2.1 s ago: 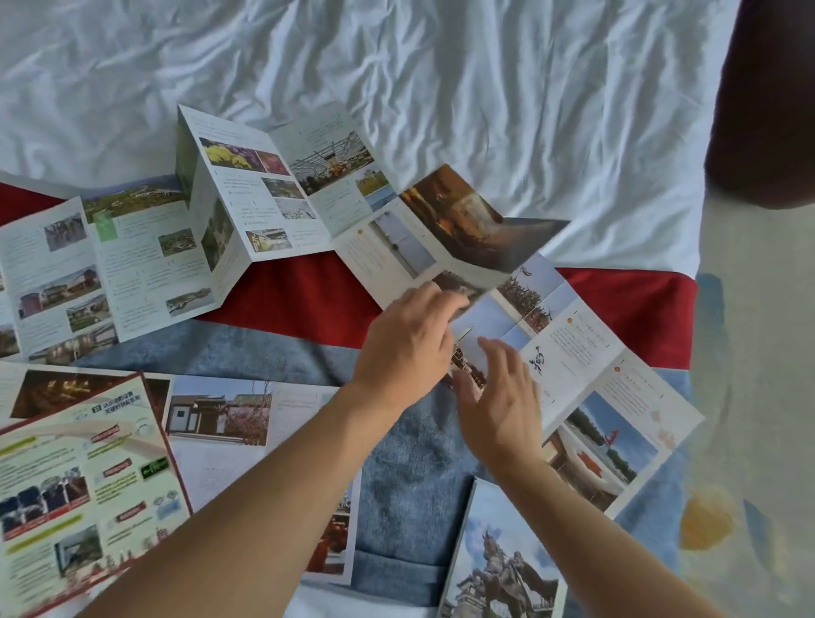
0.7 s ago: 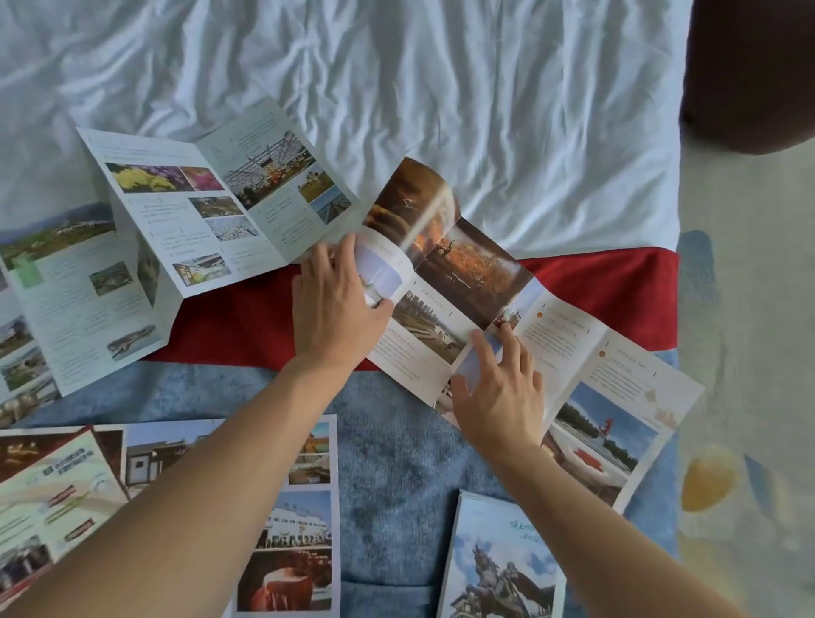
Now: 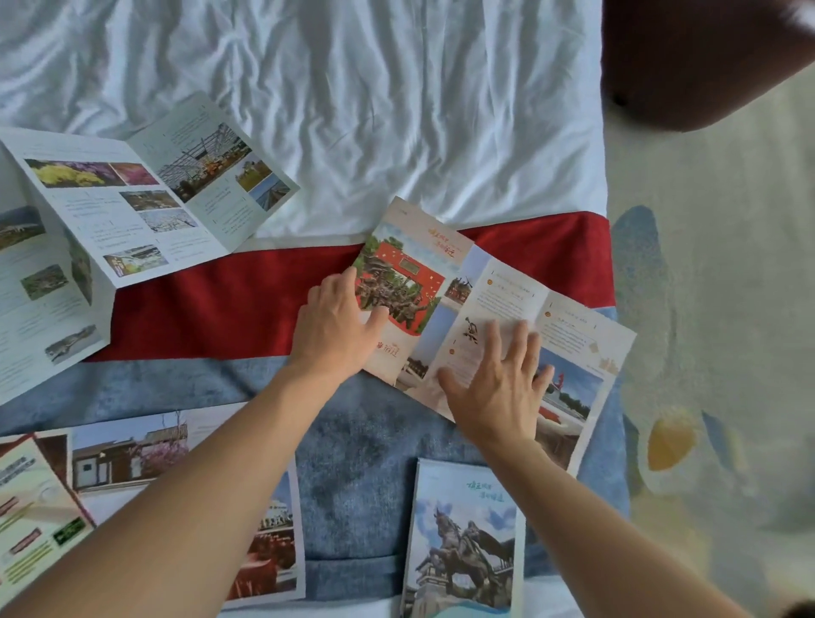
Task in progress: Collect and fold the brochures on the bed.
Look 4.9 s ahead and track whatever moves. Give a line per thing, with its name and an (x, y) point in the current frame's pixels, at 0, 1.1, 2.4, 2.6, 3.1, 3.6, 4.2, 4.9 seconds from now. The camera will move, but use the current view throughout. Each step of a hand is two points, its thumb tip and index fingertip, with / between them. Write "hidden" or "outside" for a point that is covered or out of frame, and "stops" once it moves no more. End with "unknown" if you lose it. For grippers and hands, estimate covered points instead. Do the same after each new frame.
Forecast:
peach brochure with red gate and statue cover: (478, 329) (511, 363) (551, 452) (515, 513) outside (465, 606) (466, 588) (459, 566)
left hand: (381, 304)/(350, 269) (444, 338)/(452, 339) (508, 444)/(515, 404) (473, 509)/(483, 467) outside/(429, 573) (431, 615)/(433, 555) (444, 569)/(461, 529) (439, 542)/(443, 512)
right hand: (441, 368)/(492, 322) (531, 391)/(556, 353) (581, 461)/(580, 422) (554, 520)/(551, 481) outside/(504, 585) outside/(507, 567) (469, 578)/(483, 520) (457, 528)/(445, 497)

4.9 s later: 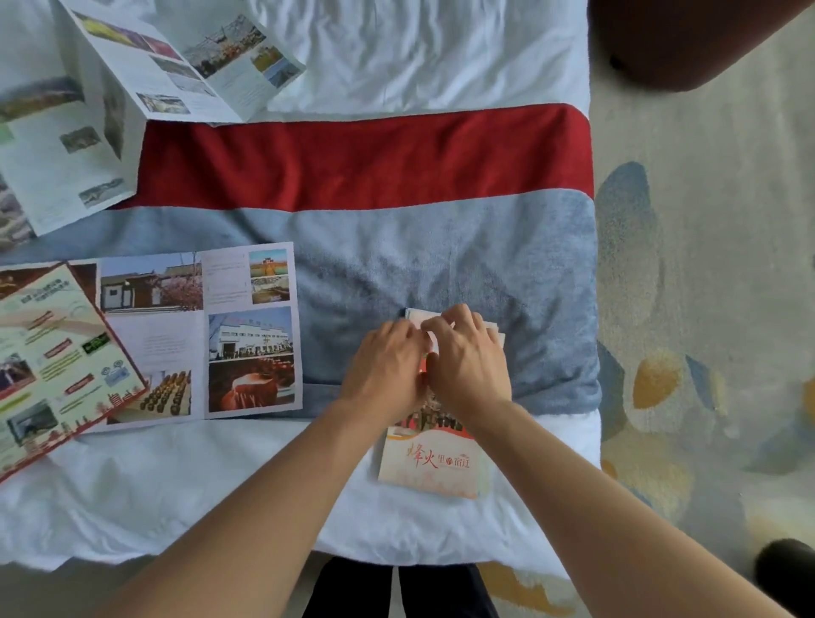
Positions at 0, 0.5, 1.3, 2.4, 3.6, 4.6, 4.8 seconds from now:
red safety leaflet with yellow inside: (51, 363) (51, 363) (51, 363) outside (85, 344) (80, 315) (115, 327)
left hand: (421, 365)/(426, 343) (288, 330)/(277, 296) (71, 377)/(62, 342) (59, 371)/(48, 341) outside/(41, 320) (75, 297)/(58, 284) (106, 307)/(83, 284)
right hand: (437, 352)/(429, 332) (289, 322)/(276, 297) (86, 349)/(93, 310) (114, 328)/(108, 327) (167, 312)/(168, 313) (79, 271)/(95, 309) (118, 311)/(97, 305)

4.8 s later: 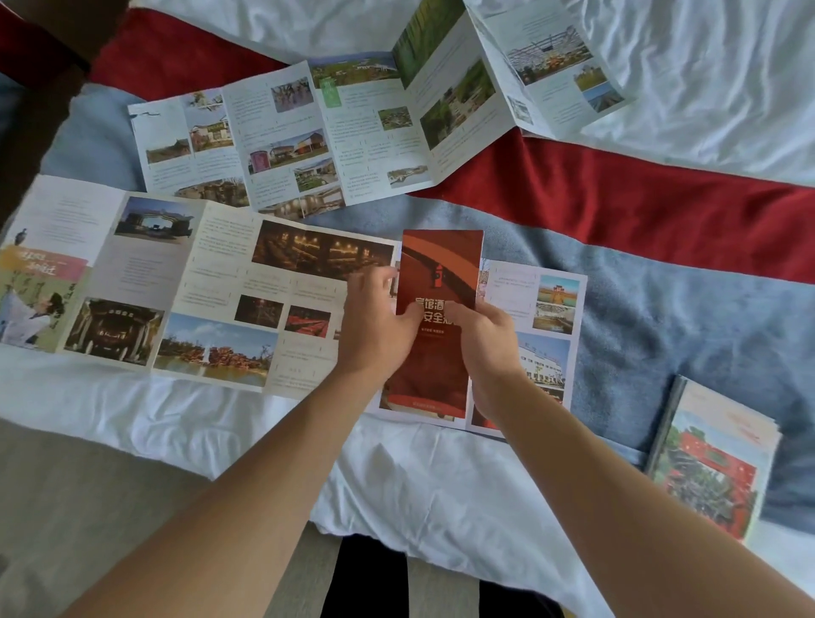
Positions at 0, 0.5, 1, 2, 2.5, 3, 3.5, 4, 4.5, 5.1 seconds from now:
red safety leaflet with yellow inside: (433, 324) (501, 342) (670, 412) (708, 486) (702, 484) (701, 461) stops
cream and lilac brochure with barrel cover: (280, 306) (280, 306) (280, 306) (280, 306) (280, 306) (280, 306) (280, 306) (276, 302) (276, 306) (256, 297)
left hand: (419, 299)/(398, 269) (471, 325)/(484, 289) (647, 386)/(654, 357) (702, 500)/(715, 449) (697, 496)/(714, 447) (699, 454)/(701, 430) (528, 386)/(525, 350) (428, 371)/(421, 340) (395, 331)/(378, 315) (343, 333)/(332, 307)
right hand: (442, 310)/(432, 301) (531, 347)/(535, 293) (696, 418)/(705, 364) (727, 492)/(743, 451) (721, 475)/(737, 430) (721, 444)/(730, 408) (564, 381)/(576, 343) (544, 355)/(555, 331) (509, 296)/(521, 295) (427, 336)/(462, 297)

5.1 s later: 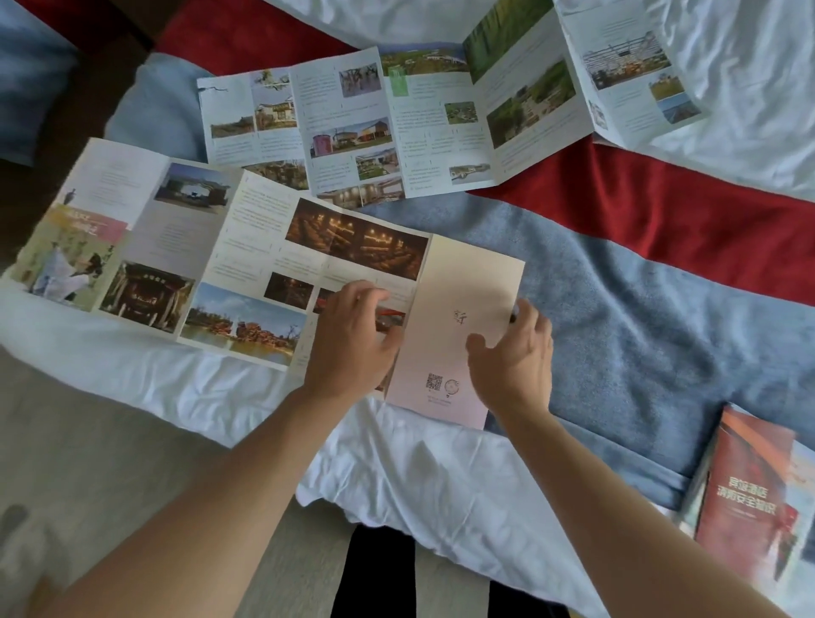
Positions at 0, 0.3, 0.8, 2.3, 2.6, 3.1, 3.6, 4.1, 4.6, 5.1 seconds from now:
cream and lilac brochure with barrel cover: (287, 280) (288, 277) (321, 284) (367, 291) (381, 298) (393, 300) (466, 313) (488, 318) (550, 338) (630, 381)
left hand: (394, 327)/(384, 300) (397, 320)/(384, 293) (303, 294)/(278, 267) (177, 239)/(152, 260) (217, 240)/(211, 240) (279, 254)/(259, 234) (408, 281)/(386, 263) (456, 302)/(421, 261) (560, 330)/(520, 284) (622, 370)/(606, 327)
right hand: (477, 338)/(515, 302) (508, 345)/(518, 312) (495, 308)/(534, 260) (300, 313)/(307, 266) (303, 310)/(325, 258) (345, 267)/(361, 234) (510, 300)/(522, 267) (525, 284)/(557, 276) (606, 319)/(609, 296) (703, 384)/(710, 347)

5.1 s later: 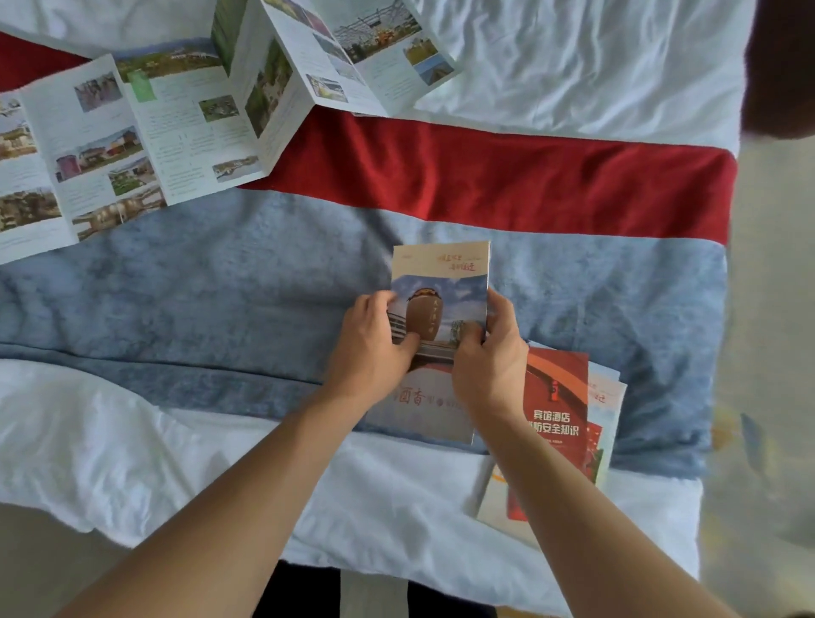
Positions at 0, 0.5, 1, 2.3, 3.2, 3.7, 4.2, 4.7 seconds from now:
cream and lilac brochure with barrel cover: (432, 342) (551, 424) (560, 441) (559, 449) (564, 397) stops
pale green brochure with blossom cover: (204, 115) (204, 115) (204, 115) (204, 115) (204, 115) (204, 115) (215, 131) (289, 176)
left hand: (412, 333)/(395, 294) (525, 395)/(513, 352) (544, 421)/(540, 353) (543, 433)/(562, 409) (425, 281)/(426, 258) (290, 185)/(288, 169) (260, 173)/(261, 165) (288, 212)/(284, 196)
right hand: (479, 330)/(483, 293) (605, 418)/(608, 381) (599, 438)/(630, 405) (580, 442)/(581, 409) (469, 305)/(466, 280) (319, 187)/(327, 179) (301, 137)/(297, 162) (391, 193)/(381, 215)

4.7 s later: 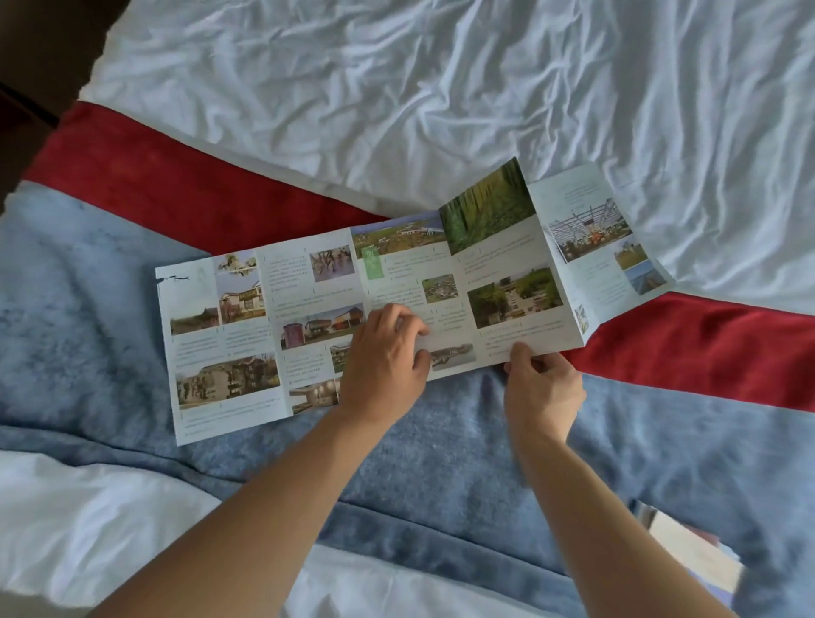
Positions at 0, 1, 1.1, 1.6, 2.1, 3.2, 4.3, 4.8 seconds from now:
pale green brochure with blossom cover: (410, 296) (487, 368) (477, 372) (404, 381) (385, 369) (439, 355) (445, 364) (587, 387)
left hand: (422, 350)/(420, 334) (453, 403)/(424, 362) (449, 395)/(420, 357) (379, 377)/(349, 356) (298, 383)/(233, 357) (360, 346)/(309, 329) (427, 346)/(393, 305) (510, 369)/(479, 322)
right hand: (527, 347)/(513, 364) (597, 383)/(602, 363) (592, 377)/(581, 364) (433, 402)/(444, 371) (399, 415)/(432, 367) (523, 364)/(593, 333) (470, 387)/(478, 351) (579, 413)/(586, 365)

